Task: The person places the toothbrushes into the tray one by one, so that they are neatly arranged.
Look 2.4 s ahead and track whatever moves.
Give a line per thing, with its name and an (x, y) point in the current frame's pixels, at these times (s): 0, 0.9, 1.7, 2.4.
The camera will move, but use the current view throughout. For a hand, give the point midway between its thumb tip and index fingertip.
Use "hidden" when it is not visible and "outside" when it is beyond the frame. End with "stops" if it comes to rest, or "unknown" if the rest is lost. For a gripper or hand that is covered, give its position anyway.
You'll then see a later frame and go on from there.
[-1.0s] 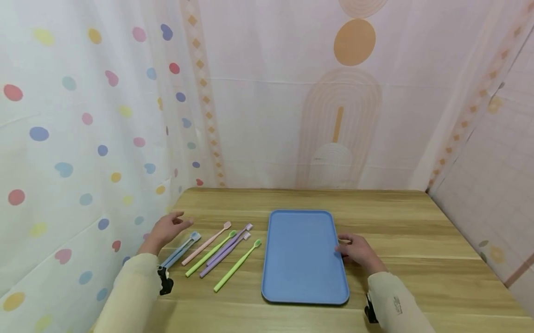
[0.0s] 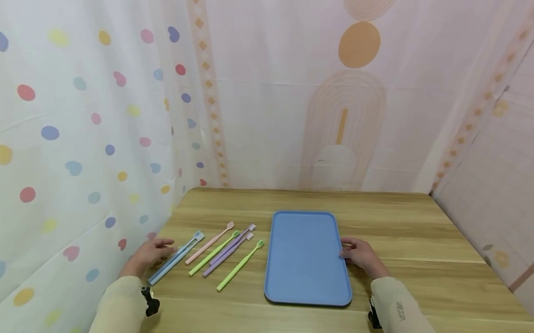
light blue toothbrush: (174, 257) (174, 256) (174, 253) (195, 224)
left hand: (164, 243) (166, 250) (167, 250) (187, 223)

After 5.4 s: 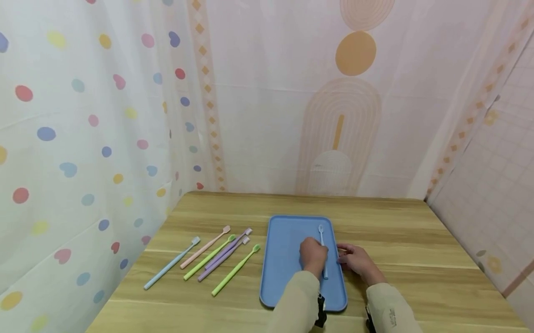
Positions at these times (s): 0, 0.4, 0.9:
left hand: (311, 249) (305, 244) (294, 226)

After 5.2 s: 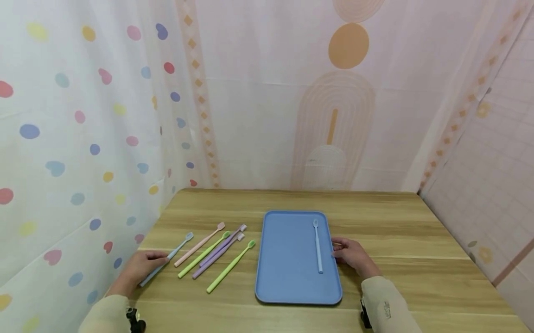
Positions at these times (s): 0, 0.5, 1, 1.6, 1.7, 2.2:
light blue toothbrush: (167, 259) (168, 257) (167, 250) (182, 232) (186, 229) (211, 220)
left hand: (158, 256) (158, 255) (157, 247) (174, 232) (177, 229) (203, 220)

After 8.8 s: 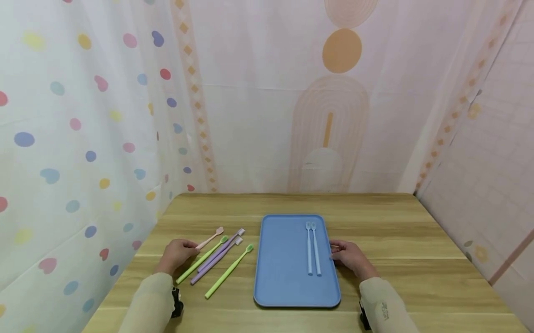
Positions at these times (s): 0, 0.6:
pink toothbrush: (198, 248) (207, 225)
left hand: (186, 249) (198, 225)

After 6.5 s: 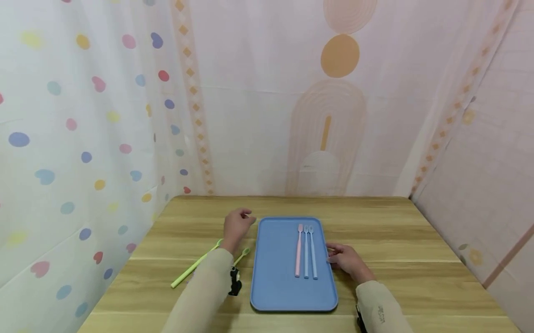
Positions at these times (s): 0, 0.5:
left hand: (241, 215) (209, 220)

